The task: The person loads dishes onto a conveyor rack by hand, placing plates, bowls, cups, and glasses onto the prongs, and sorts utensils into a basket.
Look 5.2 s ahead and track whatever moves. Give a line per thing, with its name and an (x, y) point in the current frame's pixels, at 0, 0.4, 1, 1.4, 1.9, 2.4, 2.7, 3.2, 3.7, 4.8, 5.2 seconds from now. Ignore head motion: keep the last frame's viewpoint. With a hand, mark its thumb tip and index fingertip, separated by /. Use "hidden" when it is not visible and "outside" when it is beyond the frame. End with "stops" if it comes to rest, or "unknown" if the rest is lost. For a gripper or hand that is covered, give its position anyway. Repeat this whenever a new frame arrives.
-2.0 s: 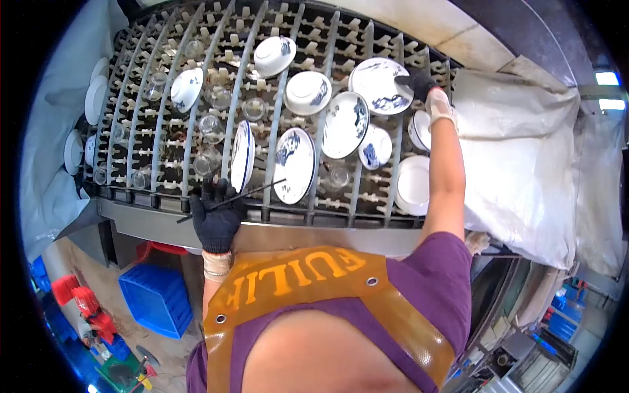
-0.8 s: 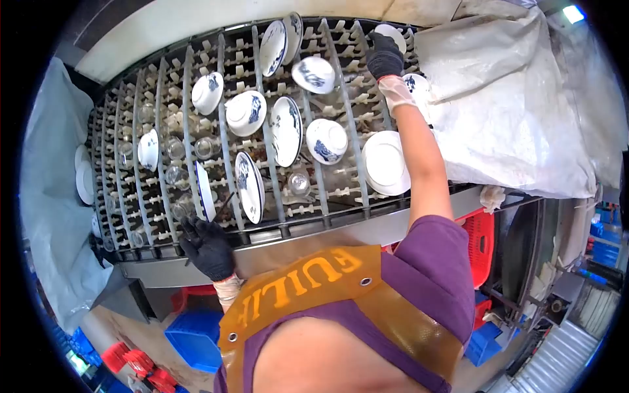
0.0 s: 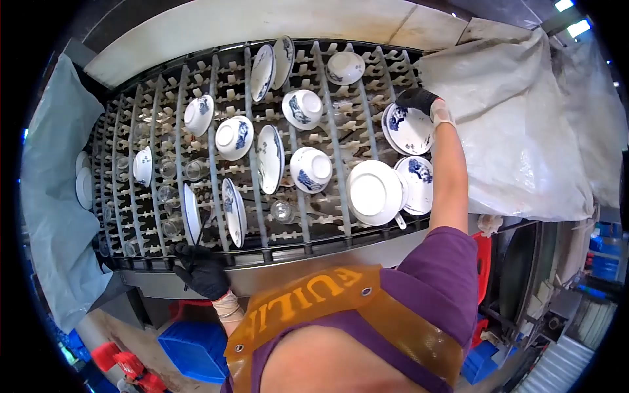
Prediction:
black chopstick: (197, 246) (199, 251) (222, 246) (233, 248) (248, 252) (275, 259) (283, 257) (298, 253) (309, 251) (312, 247) (294, 281)
stack of blue-patterned saucers: (408, 128) (398, 92) (378, 79) stops
white plate: (374, 193) (374, 193) (371, 192) (357, 132) (340, 105) stops
white bowl: hidden hidden hidden (382, 202) (382, 198) (350, 158) stops
white ceramic spoon: (400, 220) (400, 220) (400, 220) (400, 220) (400, 220) (386, 206) (391, 206) hidden hidden hidden hidden
blue-patterned plate: (416, 185) (416, 185) (416, 185) (416, 185) (416, 185) (416, 185) (416, 185) (427, 197) (394, 189) (332, 196) (332, 196)
blue-patterned bowl: hidden hidden (436, 138) (436, 138) (436, 138) (436, 138) (436, 138) (436, 138) (436, 138) (423, 130) (369, 183)
left hand: (174, 267)/(176, 251) (179, 269)/(181, 252) (193, 267)/(193, 245) (202, 271)/(202, 250) (215, 267)/(217, 245) (233, 268)/(238, 247) (241, 264)/(252, 243) (255, 257)/(269, 238) (272, 251)/(285, 233) (279, 261)/(287, 240) (264, 274)/(267, 257)
right hand: (398, 104)/(399, 99) (399, 76)/(408, 70) (377, 189)/(370, 158) (377, 132)/(362, 128) (377, 196)/(384, 165) (384, 204)/(383, 189) (385, 169)/(384, 157) (391, 207)/(395, 190) (417, 202)/(412, 190) (414, 143)/(418, 135) (389, 134)/(388, 126)

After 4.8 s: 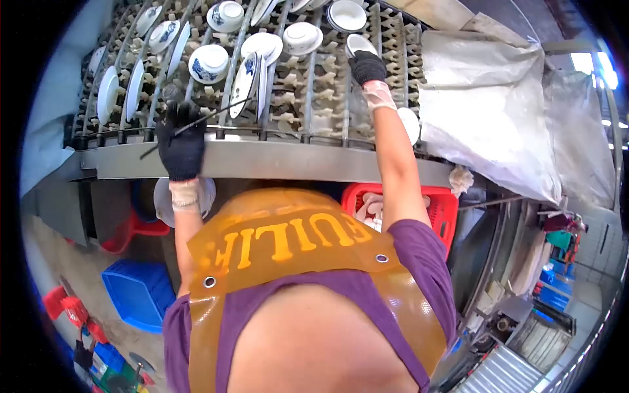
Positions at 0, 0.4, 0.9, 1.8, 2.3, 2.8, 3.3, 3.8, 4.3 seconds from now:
black chopstick: (197, 122) (176, 166) (197, 170) (228, 170) (239, 172) (249, 171) (262, 171) (274, 169) (279, 169)
blue-patterned bowl: (361, 46) (289, 87) stops
blue-patterned bowl: (347, 16) (347, 16) (348, 38) (328, 102) stops
stained blue-patterned bowl: hidden hidden (335, 19) (335, 19) (341, 30) (331, 41) stops
small white bowl: outside outside outside outside outside outside (334, 8) stops
blue-patterned plate: hidden hidden (372, 61) (372, 61) (372, 61) (372, 61) (377, 62) (365, 46) (365, 46)
blue-patterned plate: hidden hidden hidden (400, 60) (400, 60) (400, 60) (400, 60) (393, 65) (381, 57)
white bowl: (408, 126) (408, 126) (408, 126) (408, 126) (408, 126) (408, 126) (408, 126) (408, 126) (403, 86)
left hand: (159, 127)/(173, 105) (147, 146)/(158, 133) (162, 149)/(168, 135) (187, 153)/(187, 140) (199, 154)/(198, 141) (212, 155)/(209, 143) (223, 153)/(220, 140) (242, 152)/(239, 137) (254, 146)/(253, 133)
right hand: (349, 58)/(356, 53) (321, 42)/(322, 36) (355, 24)/(352, 22) (389, 13)/(395, 8) (344, 24)/(341, 26) outside (375, 47)/(376, 40) (401, 48)/(404, 46) (411, 92)/(406, 84)

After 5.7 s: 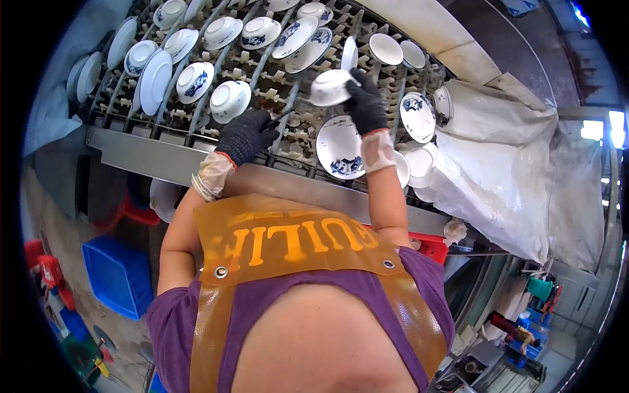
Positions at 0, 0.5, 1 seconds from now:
black chopstick: (263, 126) (296, 99) (311, 83)
white bowl: (331, 87) (359, 110) (359, 110)
blue-rimmed patterned plate: (342, 147) (343, 153) (339, 131)
clear drinking glass: (265, 108) (292, 105) (319, 103)
shallow white bowl: (398, 169) (398, 169) (383, 170)
left hand: (275, 136)/(267, 116) (305, 115)/(313, 93) (322, 107)/(317, 83)
right hand: (349, 83)/(352, 73) (362, 137)/(366, 125) (382, 157)/(389, 146)

